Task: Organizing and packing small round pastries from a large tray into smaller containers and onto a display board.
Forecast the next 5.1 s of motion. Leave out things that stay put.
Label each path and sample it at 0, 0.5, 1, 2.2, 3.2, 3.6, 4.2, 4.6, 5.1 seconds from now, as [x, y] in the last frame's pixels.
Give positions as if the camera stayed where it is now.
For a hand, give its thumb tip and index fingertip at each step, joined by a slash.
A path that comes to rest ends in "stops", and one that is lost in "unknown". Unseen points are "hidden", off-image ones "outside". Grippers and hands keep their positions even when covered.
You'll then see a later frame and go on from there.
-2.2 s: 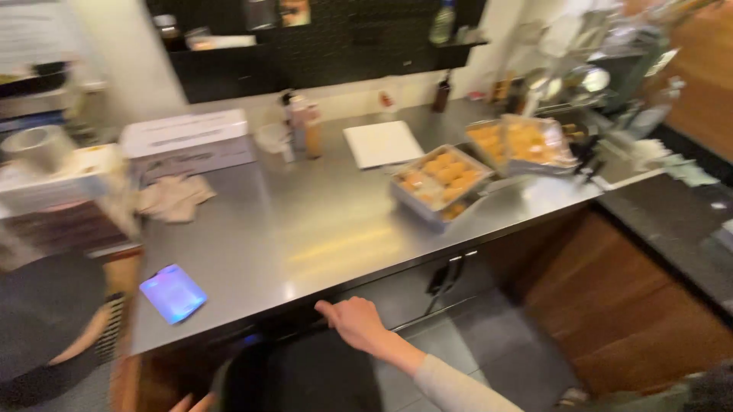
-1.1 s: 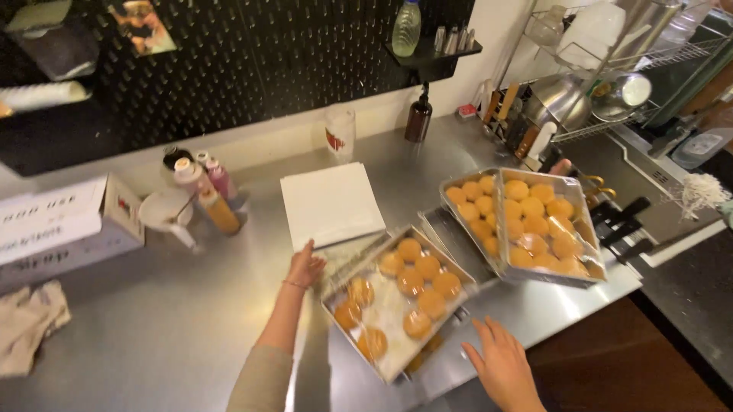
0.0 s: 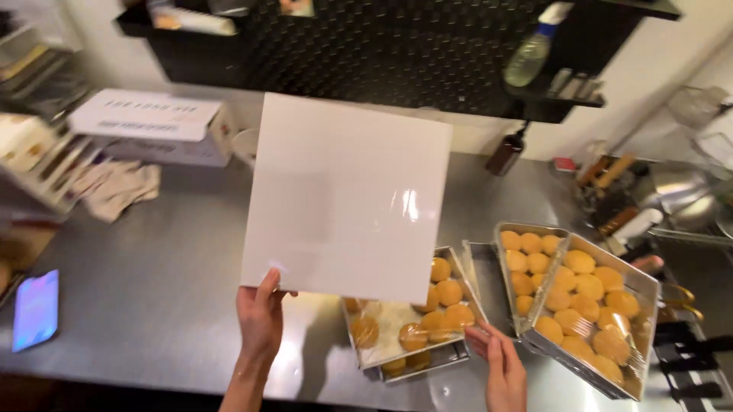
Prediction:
glossy white square board: [346, 198] [216, 309] [219, 297] [219, 297] [219, 297] [222, 303] [304, 315] [300, 311] [306, 314]
metal tray partly filled with pastries: [412, 311] [407, 307] [407, 307] [427, 181] [480, 197] stops
metal tray with a few pastries: [418, 362] [418, 362] [418, 362] [418, 362] [418, 362] [407, 305] [424, 295] stops
clear plastic wrap sheet: [412, 311] [408, 304] [408, 304] [429, 178] [482, 195] stops
round golden pastry: hidden hidden hidden [413, 315] [413, 315] [413, 315] [413, 315] [413, 315] [428, 322]
round golden pastry: hidden hidden hidden [435, 306] [435, 306] [435, 306] [435, 306] [434, 302] [466, 284]
round golden-brown pastry: [370, 287] [370, 287] [370, 287] [402, 175] [453, 194] stops
round golden pastry: [350, 299] [350, 299] [350, 299] [392, 181] [445, 204] stops
round golden pastry: [439, 269] [439, 269] [439, 269] [439, 165] [487, 175] stops
left hand: [276, 271]/[273, 275] [146, 382]/[146, 368] [265, 366]/[283, 378] [420, 203]/[417, 206] [442, 192]/[434, 213] [275, 312]/[267, 293] [347, 359]/[344, 326] [334, 330]/[342, 324] [415, 339]/[436, 322]
right hand: [492, 339]/[478, 323] [387, 350]/[374, 338] [398, 399]/[393, 392] [472, 390]/[466, 381] [323, 360]/[314, 352] [393, 384]/[404, 358] [448, 334]/[458, 313] [452, 332]/[463, 316] [455, 324]/[483, 309]

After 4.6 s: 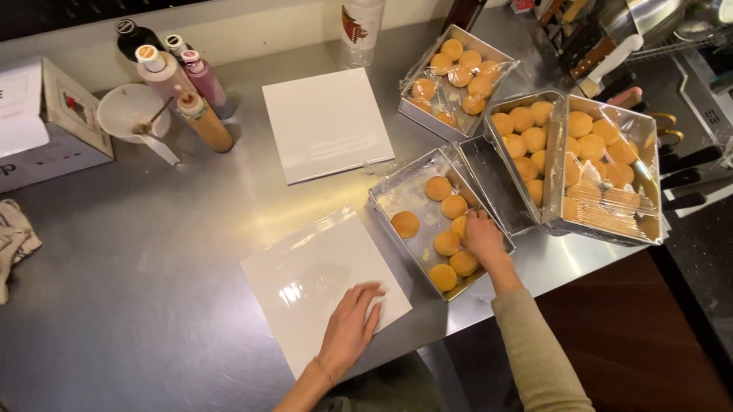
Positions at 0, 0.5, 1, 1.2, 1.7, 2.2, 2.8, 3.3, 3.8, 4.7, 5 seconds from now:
metal tray full of pastries: [604, 169] [604, 169] [604, 169] [604, 169] [604, 169] [604, 169] [604, 169] [604, 169] [587, 177] [606, 155] [606, 155]
clear plastic wrap sheet: [604, 173] [604, 173] [604, 173] [604, 173] [604, 173] [604, 173] [604, 173] [604, 173] [590, 180] [607, 156] [607, 156]
round golden pastry: [447, 243] [448, 241] [441, 234] [323, 257] [254, 262] [267, 265] [263, 268] [268, 264] [273, 260] stops
round golden pastry: [462, 227] [517, 214] [511, 222] [385, 239] [347, 216] [286, 253] [288, 253] [293, 249] [299, 245] stops
left hand: [380, 304]/[385, 294] [438, 257]/[452, 233] [440, 255]/[436, 223] [343, 263]/[317, 247] [276, 262]/[251, 255] [283, 279]/[259, 255] [283, 278]/[256, 250] [321, 228]/[306, 215] [540, 210]/[538, 208] [417, 117]/[425, 111] [426, 111]/[425, 112]
right hand: [467, 235]/[472, 215] [485, 237]/[506, 211] [484, 245]/[499, 222] [380, 260]/[390, 227] [343, 231]/[365, 208] [292, 271]/[299, 234] [294, 269]/[296, 235] [587, 216]/[586, 208] [655, 218]/[629, 220] [608, 133]/[592, 127] [529, 102]/[521, 96]

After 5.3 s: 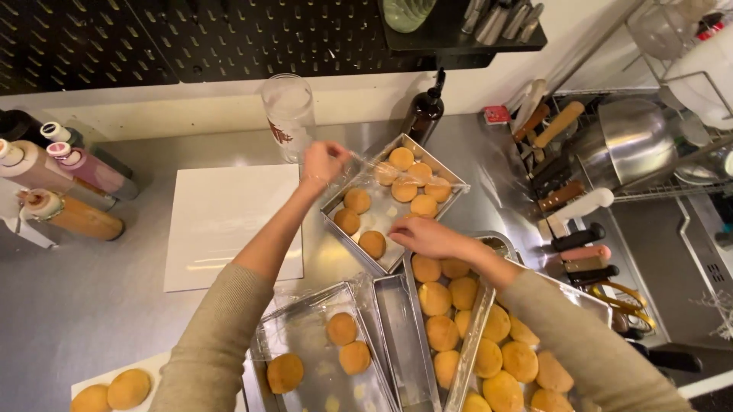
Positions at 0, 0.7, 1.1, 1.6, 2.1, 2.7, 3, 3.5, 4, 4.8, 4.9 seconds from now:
round golden pastry: [93, 402] [93, 402] [93, 402] [93, 402] [93, 402] [93, 402] [93, 402] [93, 402] [93, 402] [103, 410] [109, 405]
round golden pastry: [129, 389] [129, 389] [129, 389] [170, 378] [170, 377] hidden hidden hidden hidden [149, 386] [149, 386]
round golden-brown pastry: [357, 200] [362, 203] [357, 202] [198, 366] [194, 369] [197, 368] [180, 381] [183, 378] [204, 362] [179, 376] [180, 374]
round golden pastry: [347, 221] [347, 221] [347, 221] [347, 221] [347, 221] [347, 221] [371, 203] [387, 201] [222, 359] stops
left hand: [347, 159]/[348, 157] outside/[142, 408] outside [181, 398]/[169, 359] [180, 395]/[170, 358] [203, 384]/[201, 354] [192, 397]/[177, 359] [192, 398]/[182, 359] [204, 381]/[203, 345] outside/[76, 404] outside/[86, 405]
right hand: [395, 236]/[392, 234] [370, 222]/[353, 212] [347, 230]/[358, 193] [176, 383]/[215, 352] [197, 391]/[198, 352] [372, 234]/[377, 225] [357, 212]/[388, 188] [377, 206]/[399, 191] [227, 378]/[217, 343] [206, 387]/[211, 359] [180, 403]/[177, 369]

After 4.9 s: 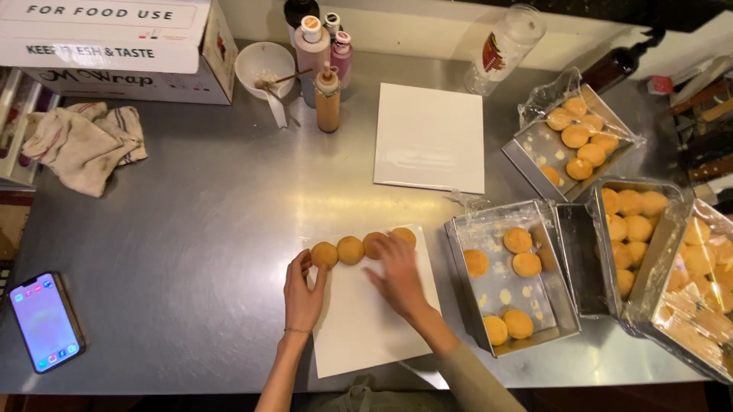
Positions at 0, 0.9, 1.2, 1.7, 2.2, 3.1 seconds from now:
round golden pastry: [517, 324] [517, 324] [508, 321] [538, 318] [574, 315] [380, 275]
round golden pastry: [518, 240] [518, 240] [518, 240] [518, 240] [504, 237] [354, 278]
left hand: [323, 267]/[306, 252] [451, 291]/[449, 277] [476, 330]/[478, 313] [509, 304]/[505, 285] [493, 237]/[511, 222] [361, 294]/[336, 274]
right hand: [368, 269]/[372, 240] [548, 269]/[550, 254] [494, 331]/[497, 302] [504, 311]/[508, 303] [550, 322]/[557, 304] [383, 280]/[399, 262]

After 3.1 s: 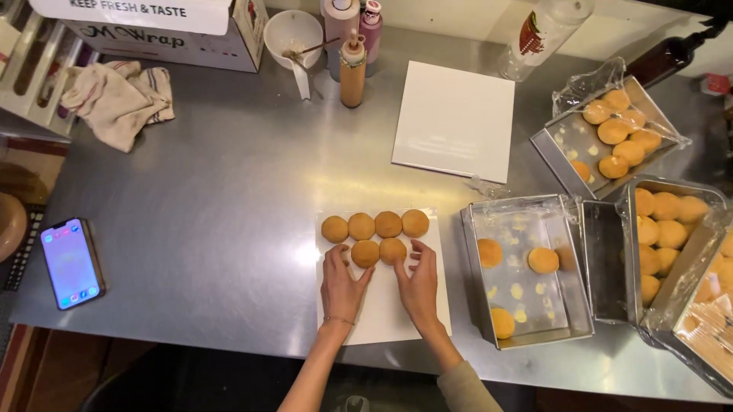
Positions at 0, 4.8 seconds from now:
round golden pastry: [616, 101] outside
right hand: [394, 258]/[412, 241] outside

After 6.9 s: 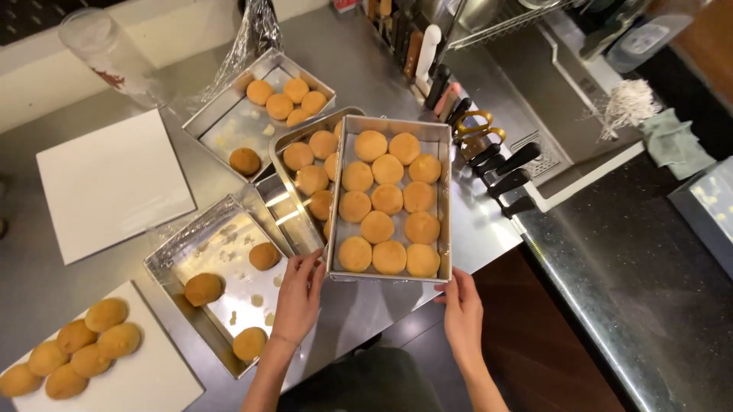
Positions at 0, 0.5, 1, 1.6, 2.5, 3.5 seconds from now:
clear plastic wrap sheet: [391, 201] [393, 201] [397, 184] [381, 184] [381, 184] [392, 204]
round golden pastry: [355, 254] [355, 253] [356, 249] [354, 234] outside [20, 404]
left hand: [321, 267]/[324, 250] [344, 277]/[346, 270] [405, 348]/[408, 319] outside outside/[14, 407] [67, 390]/[45, 367]
right hand: [451, 278]/[445, 270] [429, 225]/[414, 215] [373, 259]/[348, 232] [356, 259]/[356, 207] [101, 401]/[107, 391] [387, 252]/[391, 229]

